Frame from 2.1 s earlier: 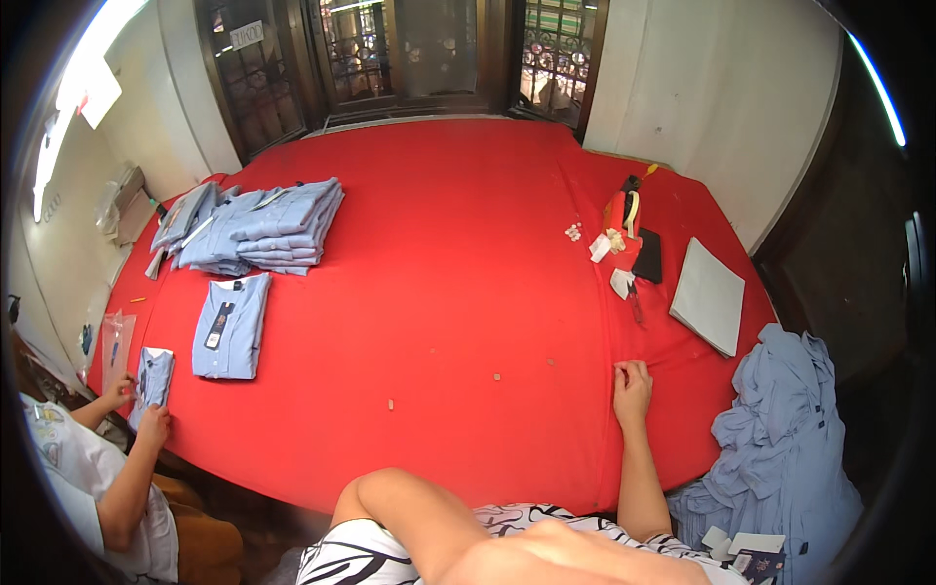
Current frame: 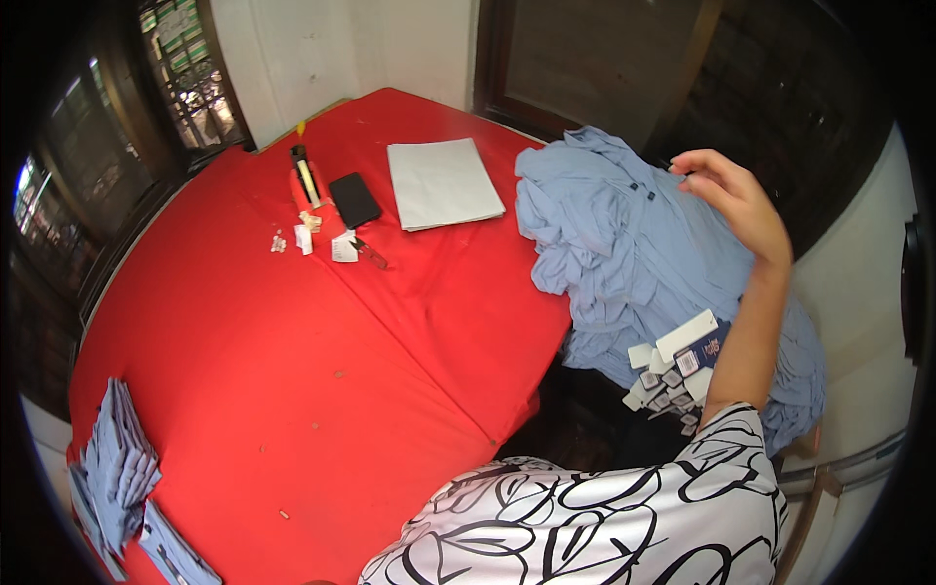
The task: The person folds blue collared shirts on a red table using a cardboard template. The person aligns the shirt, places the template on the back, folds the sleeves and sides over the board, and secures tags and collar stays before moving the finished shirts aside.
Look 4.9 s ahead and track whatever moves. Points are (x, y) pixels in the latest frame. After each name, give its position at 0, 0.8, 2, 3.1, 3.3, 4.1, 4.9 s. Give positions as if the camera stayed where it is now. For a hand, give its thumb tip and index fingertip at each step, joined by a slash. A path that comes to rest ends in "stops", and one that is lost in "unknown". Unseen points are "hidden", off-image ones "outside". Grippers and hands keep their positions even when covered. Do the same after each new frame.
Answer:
light blue collared shirt: (665, 241) (700, 257) (307, 476) (332, 521) (336, 514) (334, 522) (337, 527)
right hand: (702, 196)/(688, 175) (691, 155)/(691, 155) (422, 388)/(403, 391) (331, 458)/(326, 456) (298, 482)/(294, 483) (308, 515)/(307, 513) (309, 516)/(307, 515)

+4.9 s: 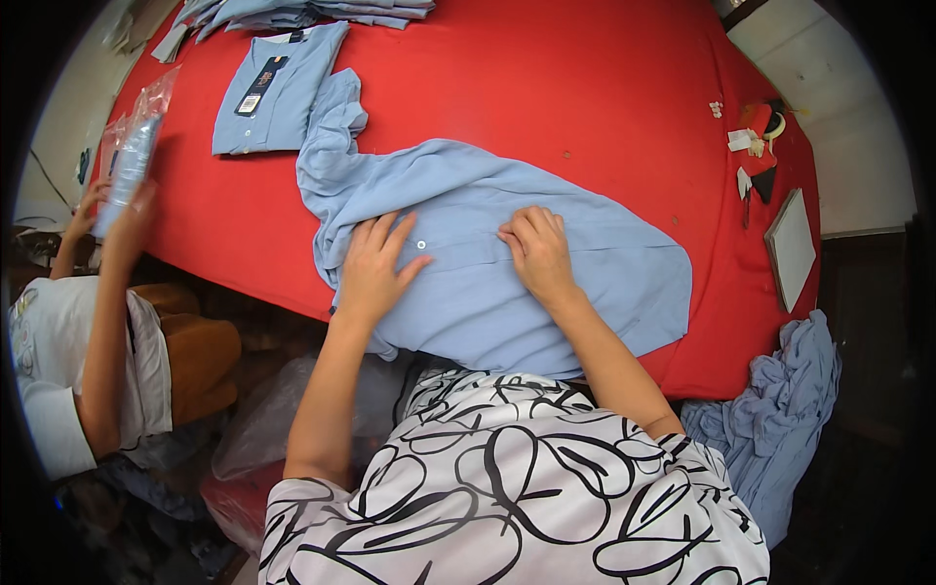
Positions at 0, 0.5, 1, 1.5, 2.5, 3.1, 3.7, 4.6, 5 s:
light blue collared shirt: (483, 263) (463, 264) (470, 261) (463, 264) (486, 267) (531, 471) (526, 134) (543, 159) (518, 178)
left hand: (427, 264)/(410, 213) (386, 274)/(368, 225) (386, 273)/(367, 227) (387, 274)/(369, 225) (423, 342)/(406, 320) (192, 478)/(165, 375) (357, 147)/(322, 117) (311, 278)/(296, 255) (417, 287)/(399, 253)
right hand: (503, 233)/(507, 232) (514, 223)/(518, 225) (470, 238)/(475, 238) (473, 235)/(478, 235) (670, 310)/(674, 298) (847, 397)/(837, 398) (692, 221)/(693, 211) (711, 286)/(710, 276) (743, 198)/(755, 197)

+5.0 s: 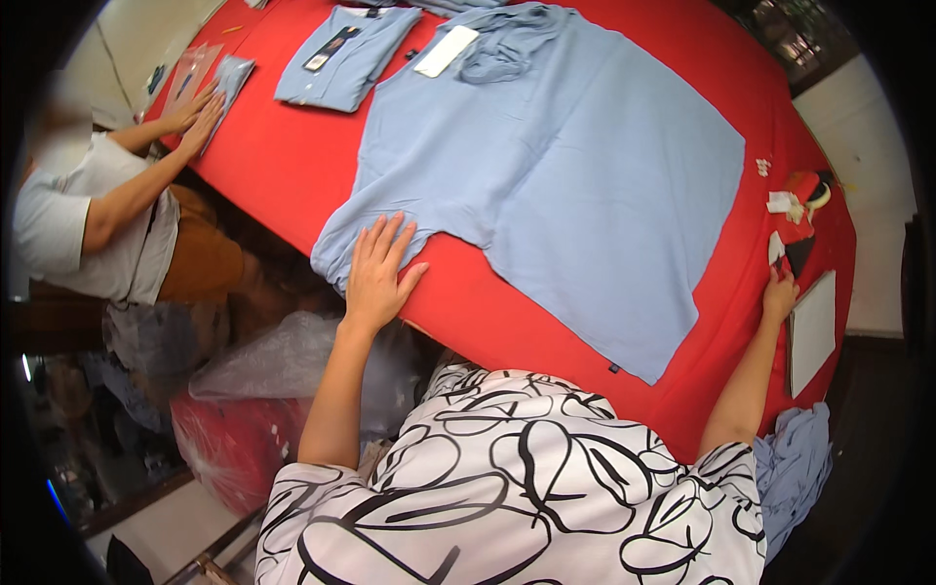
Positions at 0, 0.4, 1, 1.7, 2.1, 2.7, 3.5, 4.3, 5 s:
light blue collared shirt: (541, 183) (549, 178) (539, 188) (543, 177) (538, 175) (560, 176) (539, 218) stops
small thread snips: (777, 271) (778, 272) (452, 228) (445, 210) (550, 311) (761, 284) (770, 285) stops
navy and white hang tags: (446, 51) (446, 51) (446, 51) (446, 51) (446, 51) (446, 51) (446, 51) (360, 99) (310, 136)
left hand: (419, 262)/(411, 225) (430, 234)/(427, 223) (432, 256)/(420, 240) (429, 220)/(433, 201) (438, 274)/(436, 253) (342, 217)/(326, 211) (430, 166)/(435, 138) (424, 95)/(417, 71) (291, 121)/(284, 101)
right hand: (775, 266)/(787, 268) (781, 255)/(782, 247) (470, 231)/(468, 217) (457, 212)/(458, 206) (547, 327)/(562, 324) (751, 288)/(765, 287) (670, 287)/(680, 270) (686, 239)/(699, 227) (646, 429)/(665, 418)

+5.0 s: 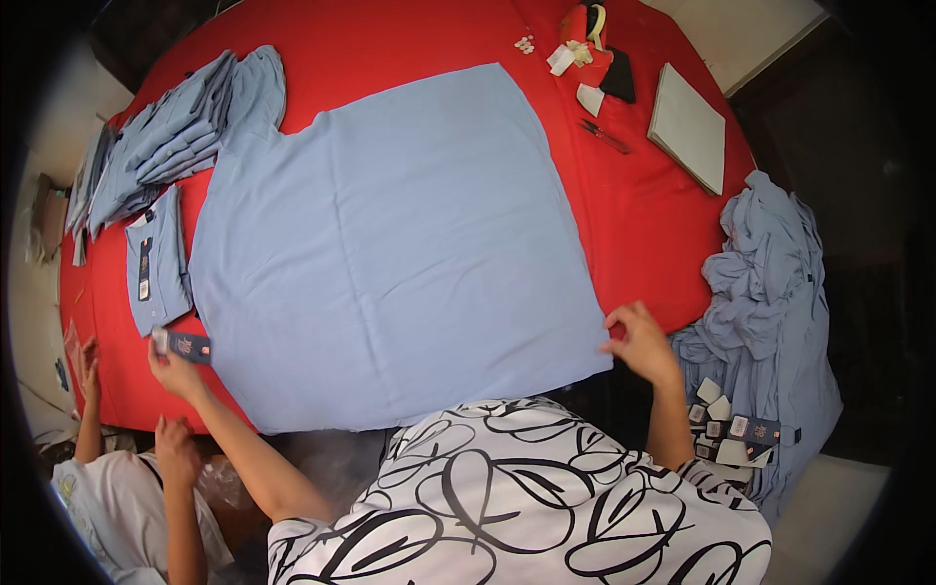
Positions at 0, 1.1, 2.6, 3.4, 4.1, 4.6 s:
light blue collared shirt: (395, 256) (395, 256) (395, 256) (333, 262) (305, 279) (282, 288)
small thread snips: (604, 136) (604, 136) (616, 134) (177, 321) (180, 340) (171, 340)
cardboard template sheet: (689, 127) (690, 117) (298, 283) stops
navy and white hang tags: (184, 345) (199, 353) (187, 370) stops
left hand: (163, 348)/(148, 338) (212, 367)/(196, 370) (221, 336)/(207, 320) (208, 324)/(207, 321) (200, 323)/(207, 324) (190, 370)/(194, 370)
right hand: (602, 340)/(612, 318) (695, 102)/(695, 105) (618, 136)/(622, 127) (217, 310)/(215, 293) (220, 323)/(219, 314) (217, 320)/(214, 307)

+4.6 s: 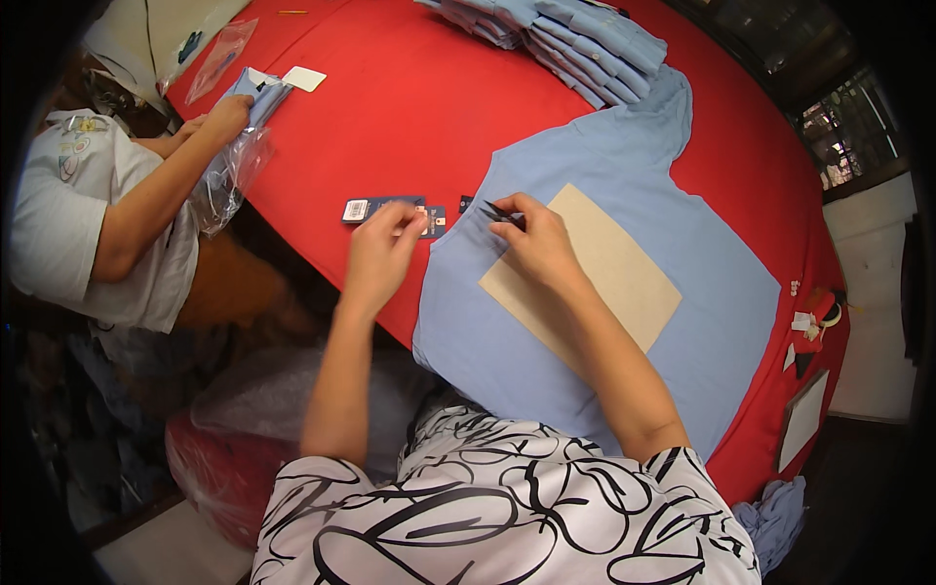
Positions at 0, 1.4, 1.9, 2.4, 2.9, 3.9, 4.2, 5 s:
light blue collared shirt: (592, 285) (590, 296) (603, 305) (603, 305) (602, 318) (601, 307) stops
small thread snips: (502, 215) (462, 236) (768, 337) (800, 419) (787, 360) (779, 384) stops
cardboard template sheet: (585, 279) (585, 279) (585, 279) (585, 279) (585, 279) (540, 248) (534, 250) (550, 251)
left hand: (418, 227)/(414, 229) (444, 212)/(441, 222) (340, 269)/(337, 283) (417, 278)/(415, 244) (433, 272)/(433, 245) (444, 255)/(452, 239) (430, 302)/(433, 286) (554, 268)/(541, 218)
right hand: (496, 225)/(499, 209) (465, 245)/(468, 231) (760, 345)/(775, 333) (799, 419)/(804, 418) (780, 354)/(787, 354) (591, 221)/(591, 193) (590, 221)/(591, 192) (653, 162)/(668, 155)

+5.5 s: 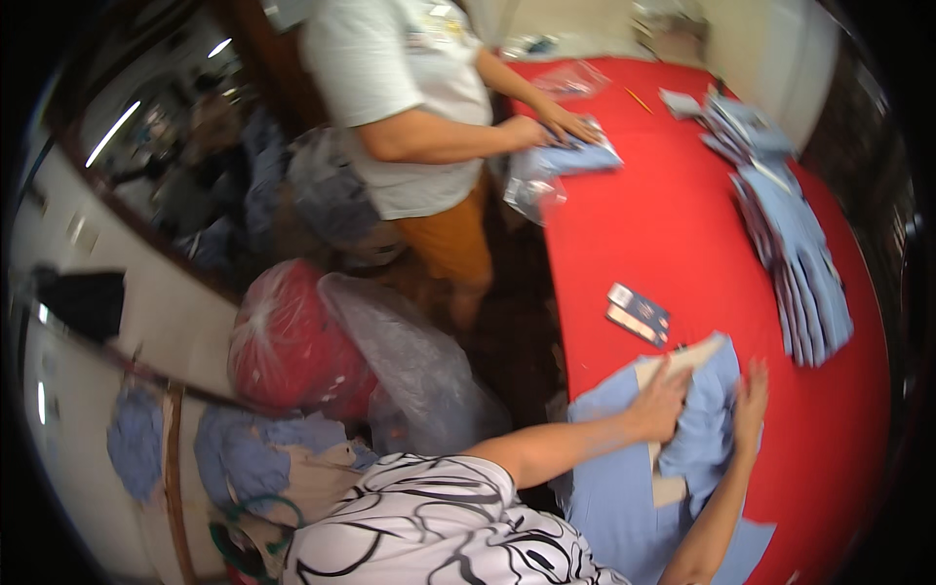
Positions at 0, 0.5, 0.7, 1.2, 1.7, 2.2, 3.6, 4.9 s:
light blue collared shirt: (658, 475) (660, 491) (658, 492) (664, 514) (663, 524) (659, 521) (652, 511) (653, 498)
cardboard template sheet: (665, 424) (660, 366) (660, 409) (675, 429) (672, 477) stops
left hand: (671, 417)/(689, 385) (678, 399)/(704, 383) (663, 393)/(671, 388) (662, 384)/(686, 382) (650, 392)/(684, 381) (641, 392)/(678, 377) (651, 405)/(673, 388) (658, 395)/(667, 381)
right hand: (740, 381)/(752, 362) (664, 442)/(679, 421) (676, 515)/(676, 497) (783, 542)/(789, 533) outside outside (601, 567)/(614, 565) (523, 495)/(509, 492)

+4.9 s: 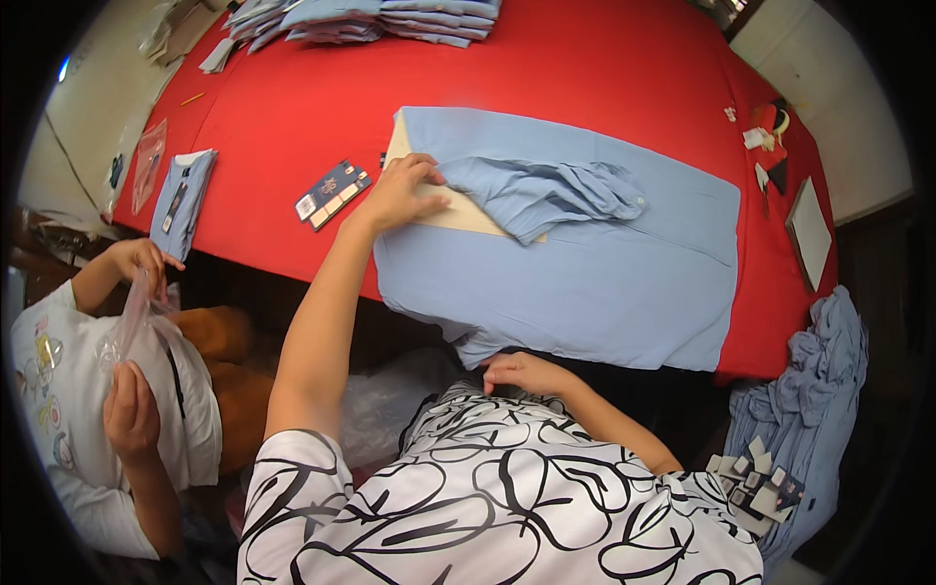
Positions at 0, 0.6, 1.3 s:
light blue collared shirt: (556, 241) (548, 236) (566, 201)
left hand: (441, 195)/(434, 179) (421, 159)/(434, 177) (434, 179)/(416, 167)
right hand: (487, 375)/(482, 387) (476, 353)/(482, 342) (595, 294)/(597, 269)

